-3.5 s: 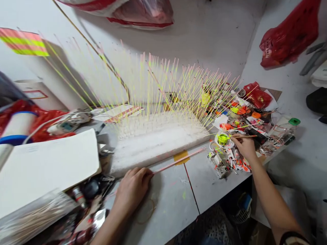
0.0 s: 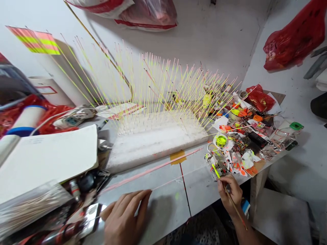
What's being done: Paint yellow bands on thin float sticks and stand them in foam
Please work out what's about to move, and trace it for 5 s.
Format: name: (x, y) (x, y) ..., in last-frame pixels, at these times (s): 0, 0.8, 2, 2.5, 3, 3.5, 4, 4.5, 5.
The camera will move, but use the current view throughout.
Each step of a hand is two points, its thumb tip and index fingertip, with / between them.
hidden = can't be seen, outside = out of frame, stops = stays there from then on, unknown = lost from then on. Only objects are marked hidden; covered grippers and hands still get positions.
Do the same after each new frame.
paintbrush with neon yellow tip: (228, 194) (226, 193) (217, 198) (220, 197) (212, 207) (212, 204) (206, 211) (203, 210) (202, 213)
right hand: (220, 182)/(219, 182) (218, 180)/(217, 180) (208, 187)/(207, 187) (212, 185)/(210, 185) (202, 194)/(200, 194) (203, 192)/(202, 192) (197, 198)/(196, 199) (193, 198)/(192, 199) (193, 202)/(192, 203)

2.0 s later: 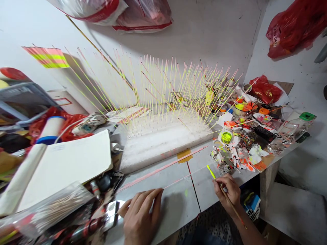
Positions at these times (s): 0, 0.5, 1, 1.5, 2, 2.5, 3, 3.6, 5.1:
paintbrush with neon yellow tip: (225, 193) (228, 193) (220, 202) (220, 199) (215, 206) (211, 206) (210, 208) (201, 212) (195, 215)
right hand: (216, 183)/(215, 183) (219, 181)/(217, 181) (210, 190)/(208, 190) (211, 188)/(210, 188) (205, 194)/(204, 195) (202, 194)/(200, 195) (201, 198)/(201, 199) (193, 201)/(191, 202) (187, 207)/(186, 208)

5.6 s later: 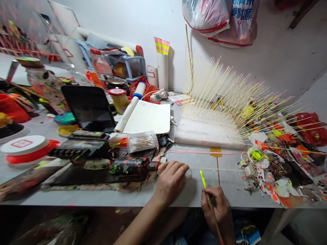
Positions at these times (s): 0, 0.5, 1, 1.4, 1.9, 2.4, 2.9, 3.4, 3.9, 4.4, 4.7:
paintbrush with neon yellow tip: (211, 206) (209, 206) (211, 204) (200, 204) (198, 202) (201, 201) (198, 204) (198, 203) (201, 204) (189, 205) (188, 204)
thin float stick: (200, 169) (200, 169) (201, 169) (199, 169) (199, 169) (200, 169) (198, 170) (198, 169) (198, 169) (193, 170) (193, 169)
left hand: (184, 169)/(189, 169) (184, 169)/(190, 169) (183, 169)/(189, 170) (182, 169)/(188, 170) (181, 169)/(188, 170) (180, 169)/(188, 170) (177, 170)/(183, 170) (177, 170)/(183, 170) (176, 170)/(183, 170) (170, 170)/(177, 169) (169, 170)/(177, 169)
right hand: (205, 194)/(204, 193) (203, 191)/(201, 190) (206, 192)/(204, 191) (196, 193)/(193, 193) (195, 191)/(192, 190) (197, 191)/(195, 191) (194, 195)/(191, 194) (193, 191)/(191, 190) (196, 193)/(194, 192) (185, 194)/(181, 192) (185, 192)/(180, 191)

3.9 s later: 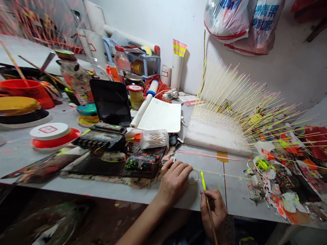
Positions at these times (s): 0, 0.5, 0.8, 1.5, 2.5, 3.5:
paintbrush with neon yellow tip: (209, 208) (197, 208) (196, 206) (199, 207) (250, 206) (259, 209)
thin float stick: (207, 172) (204, 172) (203, 172) (203, 171) (223, 91) (225, 102)
left hand: (186, 170)/(193, 171) (181, 170)/(187, 170) (180, 170)/(187, 170) (180, 170)/(187, 170) (223, 127)/(222, 128) (224, 131)/(223, 131)
right hand: (204, 196)/(202, 195) (194, 195)/(190, 193) (193, 194)/(189, 192) (197, 198)/(193, 197) (247, 201)/(247, 199) (256, 204)/(254, 202)

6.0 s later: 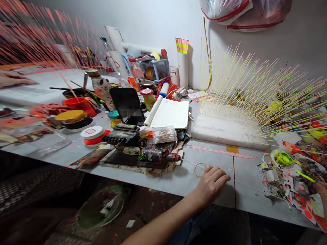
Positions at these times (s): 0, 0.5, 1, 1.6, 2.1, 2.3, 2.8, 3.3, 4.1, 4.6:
paintbrush with neon yellow tip: hidden hidden hidden (299, 231) (279, 215) (278, 214) (278, 213) (271, 214) (269, 212) (261, 211)
thin float stick: (225, 178) (225, 177) (220, 165) (223, 162) stops
left hand: (223, 178)/(230, 179) (223, 177)/(229, 180) (218, 167)/(225, 169) (220, 164)/(223, 165) (219, 164)/(222, 163) (219, 164)/(221, 163) (221, 164)/(222, 163) (218, 164)/(220, 163) stops

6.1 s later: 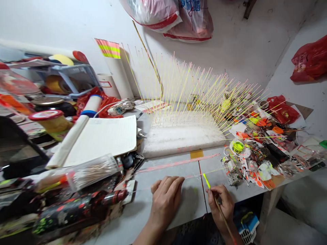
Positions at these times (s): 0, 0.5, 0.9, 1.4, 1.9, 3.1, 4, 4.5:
paintbrush with neon yellow tip: (218, 206) (221, 205) (212, 208) (212, 208) (209, 208) (202, 213) (202, 211) (199, 213)
left hand: (178, 181)/(184, 180) (178, 182)/(184, 181) (179, 182)/(184, 181) (179, 182)/(185, 181) (179, 183)/(185, 182) (164, 187)/(170, 185) stops
right hand: (210, 192)/(209, 193) (213, 192)/(213, 191) (205, 197)/(203, 197) (204, 195)/(203, 195) (202, 196)/(201, 197) (193, 200)/(191, 201) (194, 199)/(192, 198) (192, 203)/(190, 203)

